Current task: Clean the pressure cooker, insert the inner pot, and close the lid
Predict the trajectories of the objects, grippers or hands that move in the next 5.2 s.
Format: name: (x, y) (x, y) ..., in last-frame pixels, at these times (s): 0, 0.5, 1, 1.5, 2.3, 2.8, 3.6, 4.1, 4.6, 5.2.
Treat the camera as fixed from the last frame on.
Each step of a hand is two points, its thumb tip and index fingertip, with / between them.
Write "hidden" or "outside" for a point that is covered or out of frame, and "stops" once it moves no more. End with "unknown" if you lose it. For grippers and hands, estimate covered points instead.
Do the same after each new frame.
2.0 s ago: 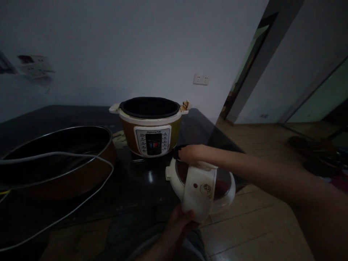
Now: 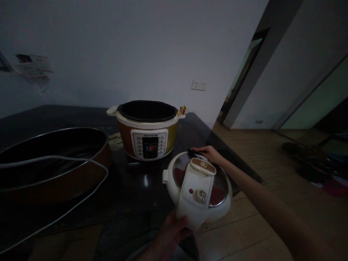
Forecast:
white pressure cooker lid: (198, 186) (199, 187) (201, 188) (201, 189) (191, 183) stops
black cleaning sponge: (195, 153) (175, 164) (198, 155) (225, 176) (194, 151) (211, 190) (198, 152) (218, 186) (212, 168) (207, 211)
right hand: (195, 153)/(192, 151) (177, 168)/(172, 166) (203, 158)/(200, 158) (228, 177)/(222, 171) (197, 154)/(192, 151) (214, 200)/(209, 189) (197, 152)/(195, 150) (214, 195)/(211, 182) (208, 170)/(203, 162) (201, 223)/(204, 205)

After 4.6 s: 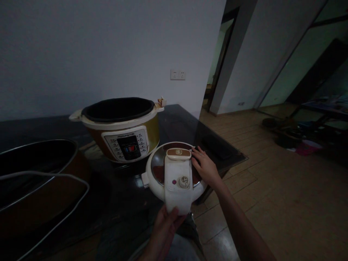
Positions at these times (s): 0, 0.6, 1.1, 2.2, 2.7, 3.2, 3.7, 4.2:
white pressure cooker lid: (177, 174) (176, 174) (177, 177) (193, 136) (196, 143) (191, 145) (191, 140) (192, 139)
black cleaning sponge: (196, 156) (193, 197) (199, 197) (228, 137) (229, 122) (208, 120) (203, 116) (204, 117)
left hand: (175, 206)/(175, 197) (175, 206)/(177, 196) (181, 219)/(181, 203) (178, 167)/(182, 164) (173, 158)/(170, 144) (173, 161)/(174, 150) (176, 158)/(171, 157) (177, 150)/(175, 154)
right hand: (192, 158)/(187, 152) (190, 209)/(189, 193) (198, 204)/(191, 196) (215, 140)/(218, 128) (219, 120)/(221, 121) (201, 123)/(203, 123) (199, 119)/(200, 117) (199, 119)/(201, 116)

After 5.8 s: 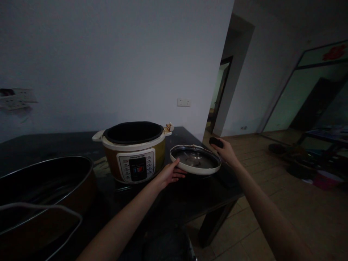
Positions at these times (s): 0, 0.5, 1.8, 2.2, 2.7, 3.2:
black cleaning sponge: (216, 143) (214, 167) (152, 139) (153, 145) (155, 150) (129, 149)
left hand: (180, 158)/(183, 167) (188, 159)/(189, 166) (121, 140)/(126, 144) (118, 145)/(123, 150) (111, 154)/(121, 156) (105, 171)/(106, 153)
right hand: (210, 147)/(211, 143) (209, 169)/(205, 160) (145, 140)/(147, 138) (145, 145)/(147, 144) (148, 154)/(145, 149) (127, 150)/(123, 151)

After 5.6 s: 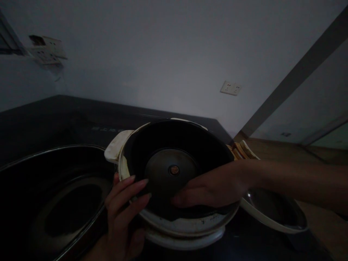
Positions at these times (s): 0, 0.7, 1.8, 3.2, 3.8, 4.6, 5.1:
black cleaning sponge: (182, 208) (194, 152) hidden (191, 143) (165, 142) (184, 132) (163, 131)
left hand: (139, 225)/(149, 199) (139, 223)/(148, 196) (139, 222)/(150, 199) (132, 227)/(150, 200) (140, 225)/(149, 202) (141, 222)/(149, 199) unknown
right hand: (173, 202)/(183, 235) (200, 157)/(197, 163) unknown

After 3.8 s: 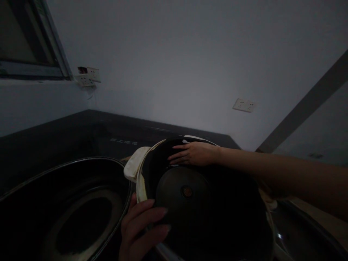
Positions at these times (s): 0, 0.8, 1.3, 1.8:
black cleaning sponge: (177, 159) (197, 150) (177, 149) hidden
right hand: (184, 163)/(176, 166) (204, 158)/(194, 161) (186, 153)/(174, 159) unknown

